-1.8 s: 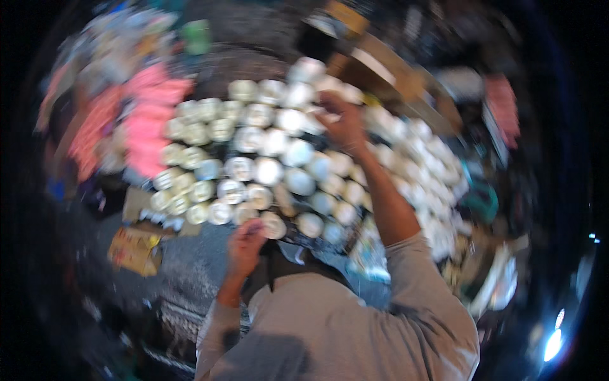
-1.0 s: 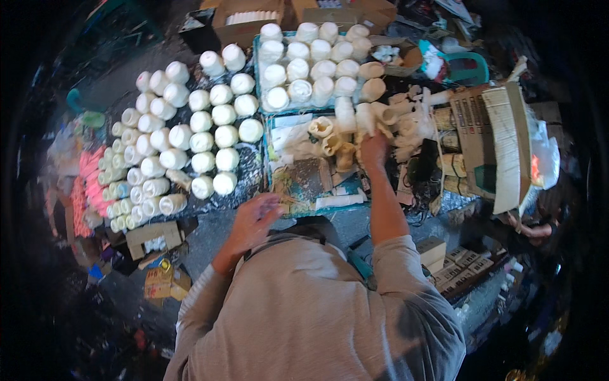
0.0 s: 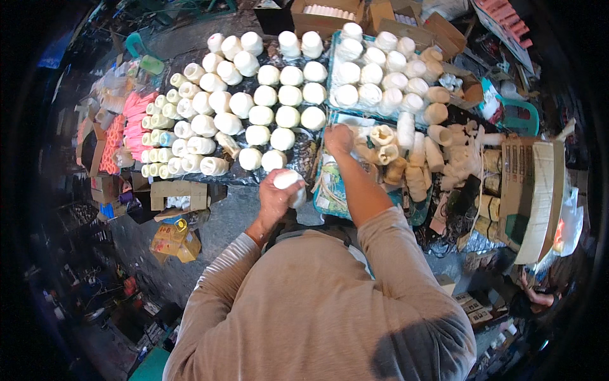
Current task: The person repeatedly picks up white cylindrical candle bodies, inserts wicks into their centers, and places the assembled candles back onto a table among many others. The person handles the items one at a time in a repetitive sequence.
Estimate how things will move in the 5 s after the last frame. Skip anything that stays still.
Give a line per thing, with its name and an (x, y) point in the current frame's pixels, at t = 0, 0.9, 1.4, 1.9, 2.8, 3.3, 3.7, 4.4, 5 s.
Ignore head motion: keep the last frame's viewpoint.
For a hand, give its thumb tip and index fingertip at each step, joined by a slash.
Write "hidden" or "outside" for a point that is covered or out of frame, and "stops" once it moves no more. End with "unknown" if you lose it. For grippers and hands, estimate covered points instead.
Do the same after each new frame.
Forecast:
white cylindrical candle body: (290, 186) (302, 182) (339, 167) (339, 186) (318, 181) (319, 187) (322, 187) (322, 189) (320, 182)
thin white wick: hidden (351, 125) (365, 133) (374, 144) (390, 166) (387, 188) (380, 196) (355, 183) (335, 173)
left hand: (300, 183)/(291, 172) (316, 191)/(308, 172) (346, 186)/(347, 159) (345, 204)/(349, 179) (328, 189)/(327, 173) (329, 194)/(324, 178) (327, 193)/(324, 175) (326, 191)/(325, 170) (321, 193)/(319, 164)
right hand: (331, 130)/(332, 132) (341, 124)/(344, 125) (370, 125)/(370, 124) (403, 120)/(400, 121) (350, 175)/(349, 170) (337, 193)/(334, 186) (340, 194)/(338, 187) (326, 194)/(326, 190) (326, 185)/(327, 181)

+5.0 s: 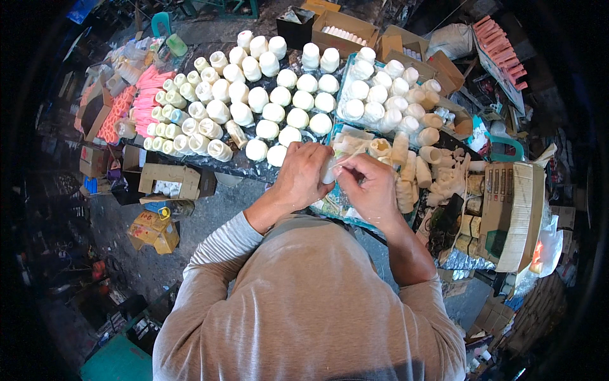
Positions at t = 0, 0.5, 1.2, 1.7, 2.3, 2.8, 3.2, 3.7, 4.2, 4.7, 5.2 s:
white cylindrical candle body: (329, 170) (331, 171) (330, 170) (312, 152) (320, 136) (310, 137) (288, 131) (219, 35) (239, 58) (226, 47) (226, 47)
thin white wick: (347, 159) (356, 161) (349, 165) (318, 144) (280, 121) (273, 124) (252, 130) hidden hidden hidden hidden
left hand: (328, 181)/(331, 153) (332, 183)/(334, 152) (333, 184)/(334, 154) (300, 122)/(307, 122) (295, 125)/(298, 109) (297, 133)/(282, 119) (266, 123)/(263, 121) (202, 75)/(200, 73) (190, 122)/(189, 118) (204, 128)/(198, 130) (308, 182)/(305, 168)
right hand: (338, 169)/(339, 166) (343, 170)/(344, 166) (338, 167)/(335, 163) (362, 149)/(363, 141) (339, 155)/(335, 141) (343, 157)/(342, 155) (293, 151)/(301, 119) (228, 40)/(218, 28) (246, 58)/(234, 53) (236, 75)/(238, 65) (399, 153)/(407, 157)

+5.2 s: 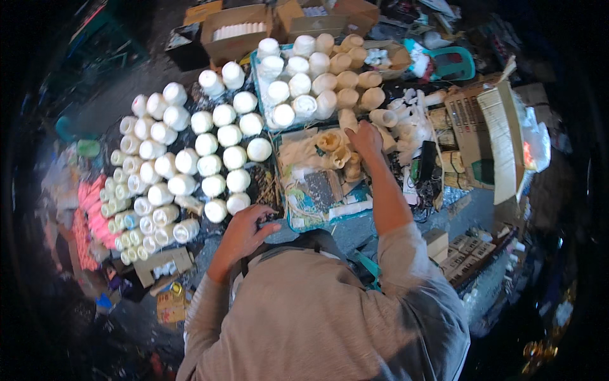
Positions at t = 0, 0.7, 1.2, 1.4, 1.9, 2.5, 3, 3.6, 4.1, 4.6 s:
white cylindrical candle body: (349, 123) (281, 215) (274, 223) (272, 225) (270, 223) (286, 224) (291, 221) (293, 218) (302, 216) (307, 213)
thin white wick: hidden hidden hidden hidden (313, 181) (331, 199) (334, 205) (323, 204) (314, 208) (309, 209)
left hand: (278, 228)/(269, 212) (287, 206)/(277, 199) (291, 226)/(279, 214) (289, 227)/(277, 214) (281, 225)/(274, 215) (295, 226)/(288, 215) (303, 224)/(289, 208) (305, 221)/(291, 204) (311, 222)/(295, 202) (318, 216)/(300, 196)
right hand: (350, 131)/(360, 129) (292, 169)/(297, 162) (293, 139)/(299, 140) (293, 135)/(298, 135) (306, 186)/(304, 185) (300, 221)/(298, 216) (302, 219)/(299, 216) (304, 218)/(302, 214) (312, 213)/(309, 208) (311, 211)/(307, 208)

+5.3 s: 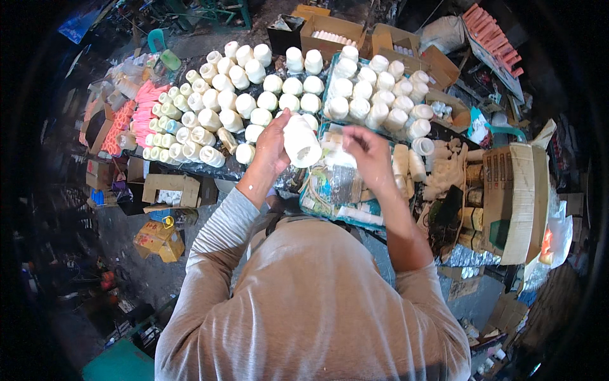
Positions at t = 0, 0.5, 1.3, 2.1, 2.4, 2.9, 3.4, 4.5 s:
white cylindrical candle body: (302, 141) (315, 151) (299, 158) (263, 144) (209, 92) (191, 50) (213, 65) (202, 57)
left hand: (286, 111)/(297, 114) (284, 136)/(291, 132) (288, 160)/(280, 144) (242, 152)/(240, 142) (201, 104)/(202, 96) (191, 56)/(192, 57) (202, 71)/(202, 68) (226, 135)/(234, 127)
right hand: (343, 139)/(342, 131) (321, 171)/(328, 142) (308, 181)/(314, 150) (258, 160)/(272, 119) (209, 99)/(213, 76) (197, 52)/(194, 42) (221, 68)/(213, 61) (244, 145)/(259, 129)

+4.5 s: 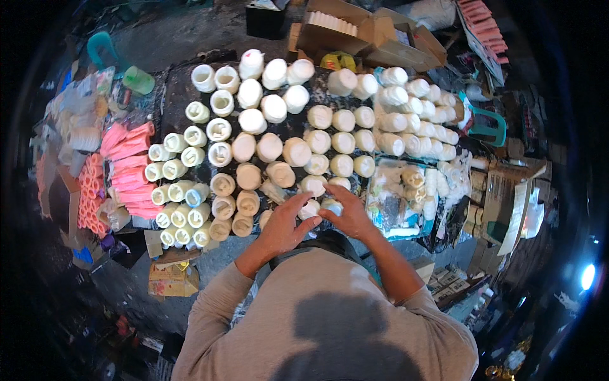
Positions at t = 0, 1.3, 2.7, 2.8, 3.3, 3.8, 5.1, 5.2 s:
white cylindrical candle body: (430, 181) (400, 209) (385, 235) (389, 234) (393, 233) (398, 229) (405, 226) (407, 222)
left hand: (312, 216)/(308, 197) (414, 228)/(407, 205) (392, 239)/(394, 230) (396, 238)/(398, 230) (396, 239)/(402, 229) (403, 239)/(407, 225) (415, 236)/(411, 218) (415, 233)/(405, 215)
right hand: (321, 213)/(326, 186) (407, 224)/(409, 222) (430, 239)/(427, 238) (429, 244)/(428, 242) (423, 246)/(422, 242) (423, 242)/(420, 238) (424, 236)/(420, 234) (434, 226)/(432, 220)

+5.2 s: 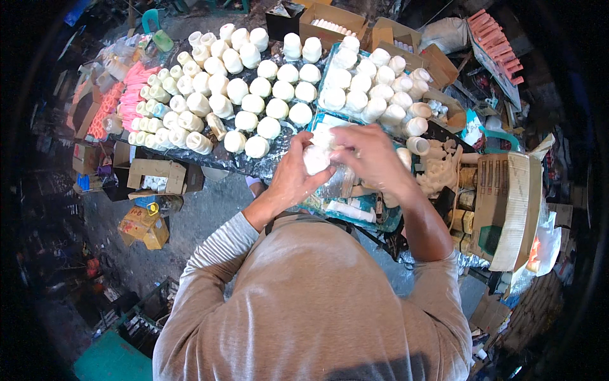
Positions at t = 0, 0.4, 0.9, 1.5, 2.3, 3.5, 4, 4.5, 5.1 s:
white cylindrical candle body: (318, 154) (304, 151) (314, 145) (271, 133) (179, 35) (200, 49) (185, 38) stops
white cylindrical candle body: (403, 160) (403, 160) (403, 160) (403, 160) (403, 160) (403, 160) (403, 160) (404, 159) (415, 166)
left hand: (326, 169)/(310, 140) (279, 125)/(295, 123) (282, 124)/(284, 125) (252, 141)/(245, 130) (184, 53)/(187, 40) (196, 61)/(196, 52) (156, 66)/(155, 61) (264, 190)/(262, 173) (284, 197)/(284, 174)
right hand: (343, 151)/(340, 143) (335, 182)/(339, 173) (330, 170)/(332, 169) (288, 141)/(292, 137) (173, 31)/(177, 29) (209, 33)/(217, 32) (255, 141)/(262, 136) (398, 156)/(408, 157) (415, 173)/(427, 163)

